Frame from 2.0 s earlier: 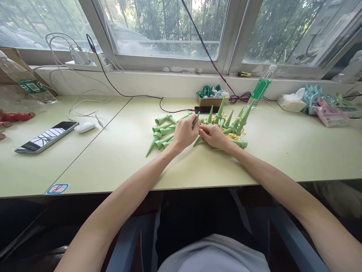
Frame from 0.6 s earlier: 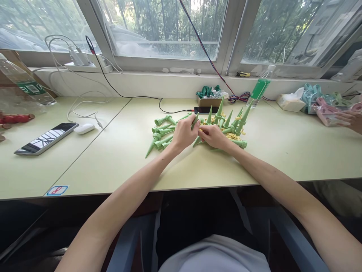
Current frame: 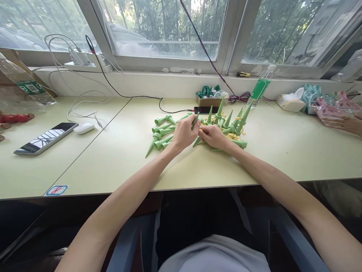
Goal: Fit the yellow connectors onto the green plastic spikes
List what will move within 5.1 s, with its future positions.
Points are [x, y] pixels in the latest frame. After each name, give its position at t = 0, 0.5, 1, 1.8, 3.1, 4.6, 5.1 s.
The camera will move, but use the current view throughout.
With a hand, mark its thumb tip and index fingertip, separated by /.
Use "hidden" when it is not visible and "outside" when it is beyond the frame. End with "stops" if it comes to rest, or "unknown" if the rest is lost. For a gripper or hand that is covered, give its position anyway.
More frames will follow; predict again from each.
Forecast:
right hand: [197, 131]/[204, 140] [196, 131]/[204, 140] [197, 132]/[202, 139] [197, 131]/[204, 141] [198, 131]/[204, 140] [196, 129]/[200, 131] [195, 130]/[202, 132]

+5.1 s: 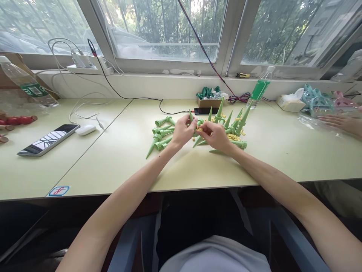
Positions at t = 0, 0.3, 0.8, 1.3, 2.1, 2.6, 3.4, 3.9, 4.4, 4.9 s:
green plastic spike: [193, 122] [193, 122] [194, 122] [194, 120] [197, 126] [223, 110] [220, 113] [221, 107] [214, 109] [214, 105]
left hand: [198, 119]/[196, 124] [199, 120]/[196, 123] [201, 122]/[199, 125] [198, 119]/[196, 123] [205, 122]/[203, 124] [200, 118]/[199, 124] [199, 139]/[201, 136] [198, 137]/[202, 132] [199, 134]/[201, 134] [200, 135]/[202, 135]
right hand: [195, 131]/[202, 133] [196, 130]/[203, 133] [196, 131]/[203, 134] [196, 129]/[201, 132] [200, 129]/[208, 133] [217, 110]/[217, 115] [215, 114]/[216, 117] [224, 107]/[222, 108] [217, 104]/[215, 108] [219, 99]/[217, 103]

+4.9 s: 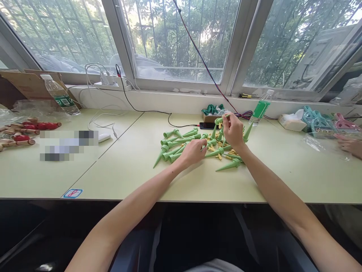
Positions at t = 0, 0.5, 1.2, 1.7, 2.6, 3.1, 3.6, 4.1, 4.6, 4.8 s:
green plastic spike: [219, 121] [219, 128] [217, 131] [216, 131] [215, 129] [216, 126] stops
green plastic spike: [214, 132] [214, 132] [214, 132] [214, 132] [214, 132] [214, 132] [210, 142] [210, 142] [207, 138] [207, 138]
left hand: [205, 148]/[207, 148] [205, 148]/[207, 149] [206, 149]/[208, 149] [206, 149]/[207, 149] [205, 147]/[207, 148] [204, 141]/[205, 143] [205, 138]/[202, 142] [203, 144]/[203, 141] [226, 166]/[218, 163] [221, 168]/[217, 168]
right hand: [224, 117]/[222, 120] [219, 119]/[224, 127] [225, 120]/[224, 125] [217, 122]/[222, 128] [218, 121]/[218, 121] [222, 120]/[221, 120] [212, 135]/[211, 136] [214, 135]/[214, 138] [218, 131]/[218, 135] [217, 132]/[217, 137]

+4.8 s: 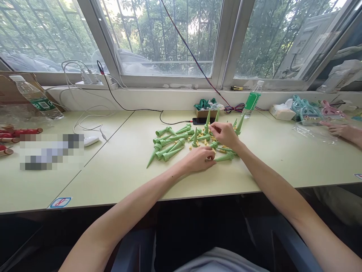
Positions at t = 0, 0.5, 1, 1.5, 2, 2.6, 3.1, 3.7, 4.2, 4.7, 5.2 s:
green plastic spike: [223, 158] [219, 153] [206, 149] [206, 144] [208, 144] [209, 144] [209, 144] [209, 144] [209, 144] [208, 144] [202, 138]
left hand: [215, 163]/[211, 163] [210, 146]/[209, 148] [207, 140]/[205, 142] [208, 147]/[201, 151] [209, 147]/[204, 151] [211, 149]/[204, 152] [211, 149]/[203, 152] [211, 148]/[202, 152] [211, 149]/[202, 152] [210, 149]/[201, 152] [207, 142]/[197, 146]
right hand: [209, 127]/[210, 132] [210, 126]/[211, 131] [206, 143]/[214, 146] [208, 147]/[206, 147] [211, 138]/[210, 141] [219, 144]/[216, 144] [217, 147]/[217, 147] [224, 152]/[220, 149] [223, 149]/[222, 148] [213, 140]/[214, 140] [205, 129]/[203, 128]

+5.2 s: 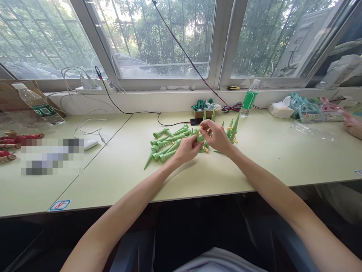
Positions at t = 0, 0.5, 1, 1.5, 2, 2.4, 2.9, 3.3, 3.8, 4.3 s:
green plastic spike: [199, 139] [192, 134] [191, 133] [191, 133] [193, 133] [193, 134] [193, 135] stops
left hand: [204, 142]/[194, 147] [197, 129]/[192, 140] [195, 129]/[196, 136] [196, 129]/[195, 137] [204, 139]/[198, 138] [204, 142]/[195, 139] [205, 143]/[195, 141] [205, 143]/[193, 144] [203, 145]/[195, 143] [201, 146]/[193, 145]
right hand: [201, 130]/[200, 129] [199, 130]/[201, 133] [200, 129]/[202, 135] [199, 131]/[201, 136] [199, 130]/[203, 137] [199, 132]/[203, 138] [198, 132]/[203, 138] [198, 133]/[202, 139] [198, 135]/[201, 140] [197, 136]/[201, 141]

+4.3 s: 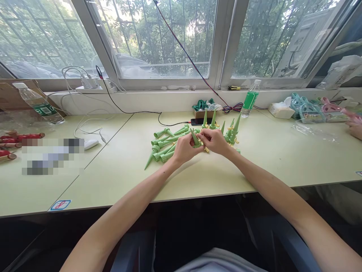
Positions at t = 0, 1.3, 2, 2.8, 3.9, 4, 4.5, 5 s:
left hand: [202, 146]/[194, 145] [203, 142]/[193, 147] [201, 137]/[191, 146] [196, 130]/[193, 141] [192, 129]/[198, 138] [189, 128]/[198, 137] [180, 123]/[196, 136] [191, 125]/[198, 138]
right hand: [197, 136]/[202, 141] [198, 132]/[209, 140] [198, 132]/[209, 140] [197, 134]/[202, 140] stops

